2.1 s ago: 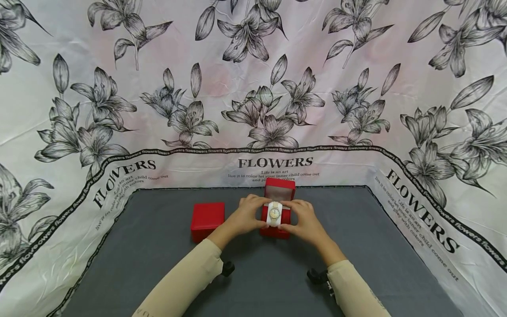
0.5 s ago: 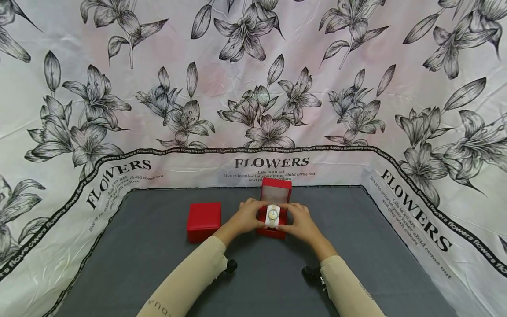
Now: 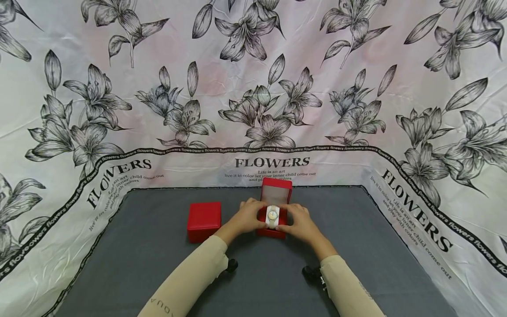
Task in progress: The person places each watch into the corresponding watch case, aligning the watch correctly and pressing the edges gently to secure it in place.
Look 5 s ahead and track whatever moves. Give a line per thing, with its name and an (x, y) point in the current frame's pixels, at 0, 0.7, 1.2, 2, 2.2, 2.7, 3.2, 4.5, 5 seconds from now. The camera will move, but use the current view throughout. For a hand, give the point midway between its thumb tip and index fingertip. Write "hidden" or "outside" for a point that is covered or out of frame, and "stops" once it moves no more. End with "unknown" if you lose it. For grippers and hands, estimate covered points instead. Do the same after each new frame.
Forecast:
left hand: (274, 214) (275, 216) (275, 216) (275, 217) (275, 217) (271, 214) (267, 203) (267, 183) (269, 180)
right hand: (281, 216) (281, 216) (281, 217) (281, 217) (281, 217) (284, 215) (289, 210) (296, 189) (294, 186)

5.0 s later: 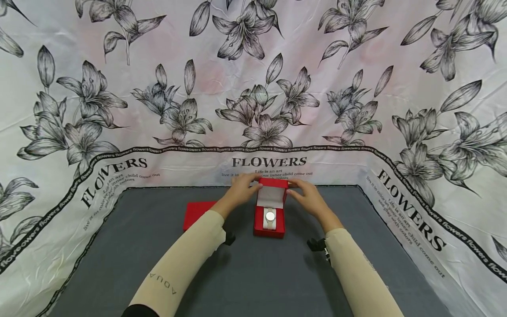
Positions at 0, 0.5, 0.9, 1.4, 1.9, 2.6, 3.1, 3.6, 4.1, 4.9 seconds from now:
left hand: (267, 180) (267, 182) (267, 185) (267, 188) (266, 190) (265, 194) (265, 196) (264, 200) (264, 202) (264, 206)
right hand: (291, 185) (290, 186) (290, 189) (290, 192) (289, 193) (289, 197) (290, 200) (288, 203) (288, 204) (288, 208)

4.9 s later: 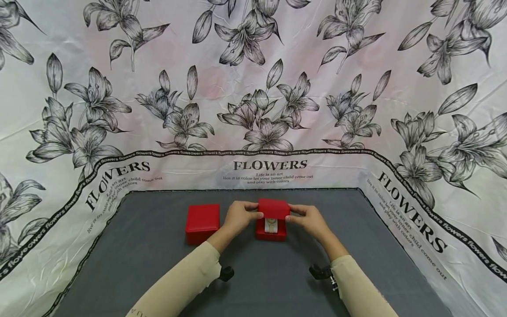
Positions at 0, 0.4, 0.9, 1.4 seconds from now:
left hand: (265, 208) (265, 211) (265, 215) (266, 221)
right hand: (290, 210) (289, 213) (290, 217) (290, 221)

